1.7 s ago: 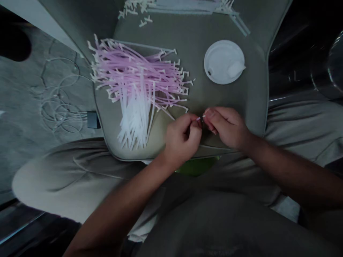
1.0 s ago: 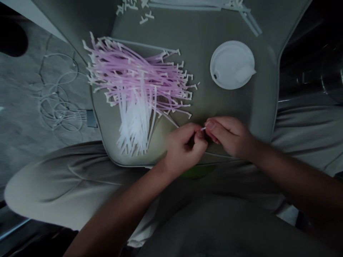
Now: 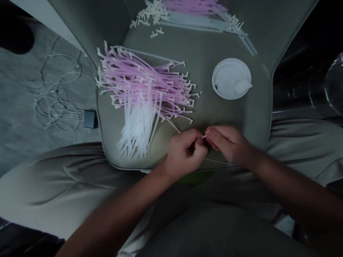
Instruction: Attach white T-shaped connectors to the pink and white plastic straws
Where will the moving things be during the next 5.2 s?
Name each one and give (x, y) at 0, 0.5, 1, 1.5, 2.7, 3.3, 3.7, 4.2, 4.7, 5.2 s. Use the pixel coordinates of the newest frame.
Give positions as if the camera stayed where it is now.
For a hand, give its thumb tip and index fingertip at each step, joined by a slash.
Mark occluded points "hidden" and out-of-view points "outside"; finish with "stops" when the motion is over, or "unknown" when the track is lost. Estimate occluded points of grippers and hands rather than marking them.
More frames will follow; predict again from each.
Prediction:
left hand: (203, 140)/(204, 149) (201, 141)/(201, 151) (200, 142)/(202, 151) (201, 141)/(200, 151) (202, 141)/(200, 151) (201, 140)/(201, 151) (201, 140)/(200, 151) stops

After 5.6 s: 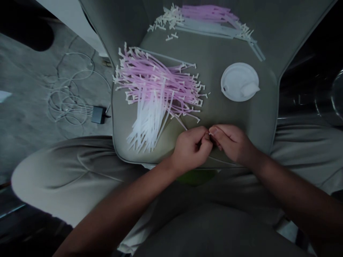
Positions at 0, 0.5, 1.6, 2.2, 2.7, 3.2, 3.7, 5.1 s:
left hand: (208, 137)/(204, 147) (208, 137)/(206, 147) (208, 135)/(205, 146) (210, 141)/(208, 144) (214, 138)/(211, 136) (211, 138)/(212, 137) (214, 136)/(214, 135) (208, 134)/(208, 120)
right hand: (209, 129)/(217, 146) (210, 129)/(217, 145) (208, 128)/(216, 145) (213, 131)/(221, 147) (216, 127)/(224, 145) (214, 127)/(222, 146) (216, 125)/(222, 145) (233, 115)/(234, 132)

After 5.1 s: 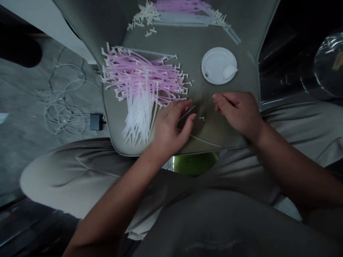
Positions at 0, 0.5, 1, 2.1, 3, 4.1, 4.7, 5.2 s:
translucent white straw: (203, 141) (203, 141) (203, 141) (203, 141) (207, 157) (235, 154) (207, 143) (206, 144)
translucent white straw: (186, 114) (174, 131) (183, 128) (199, 123) (221, 153) (225, 130) (235, 132) (237, 148)
left hand: (194, 117)/(193, 103) (170, 116)/(170, 114) (180, 132)/(176, 128) (189, 126)/(190, 118) (209, 129)/(211, 128) (227, 159)/(235, 154) (204, 122)/(202, 120) (203, 119)/(210, 108)
right hand: (214, 96)/(219, 113) (215, 95)/(212, 97) (200, 125)/(195, 119) (209, 124)/(205, 120) (210, 130)/(207, 125) (225, 131)/(222, 121) (231, 123)/(229, 112) (226, 111)/(222, 112)

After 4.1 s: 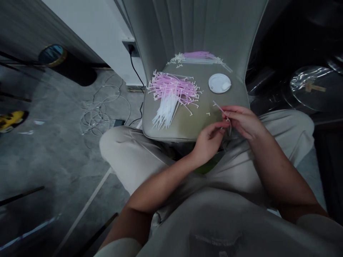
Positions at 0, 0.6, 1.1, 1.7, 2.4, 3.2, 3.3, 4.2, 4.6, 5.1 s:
white T-shaped connector: (208, 114) hidden hidden (200, 94) (198, 103) (199, 105) stops
translucent white straw: (229, 128) (211, 127) (210, 128) (206, 126) (207, 121) stops
translucent white straw: (222, 110) (228, 114) (231, 125) hidden hidden hidden hidden hidden hidden hidden
left hand: (224, 131)/(230, 128) (209, 115)/(208, 115) (209, 110)/(213, 104) (200, 98)/(200, 95) (199, 103)/(199, 102) (199, 104)/(200, 104) (200, 105)/(201, 105) (200, 110)/(199, 111) (199, 106)/(198, 112) (199, 104)/(198, 112)
right hand: (222, 114)/(220, 109) (227, 112)/(225, 105) (223, 103)/(221, 106) (205, 102)/(202, 106) (202, 107)/(200, 110) (201, 110)/(200, 112) stops

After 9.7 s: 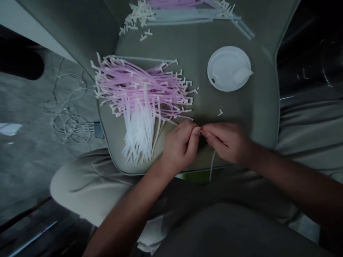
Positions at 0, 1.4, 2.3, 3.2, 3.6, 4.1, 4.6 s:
white T-shaped connector: (201, 131) (201, 132) (202, 131) (204, 136) (206, 138) (200, 131) (200, 131)
translucent white straw: (213, 156) (213, 157) (214, 157) (223, 162) (250, 163) (245, 163) (244, 163)
left hand: (199, 130)/(198, 139) (199, 130)/(199, 139) (200, 130)/(199, 138) (204, 140)/(203, 143) (206, 141)/(205, 143) (201, 135)/(202, 133) (200, 135)/(203, 131)
right hand: (204, 135)/(204, 143) (205, 134)/(206, 144) (205, 134)/(208, 144) (207, 138)/(218, 154) (210, 141)/(219, 155) (206, 135)/(207, 144) (207, 134)/(204, 139)

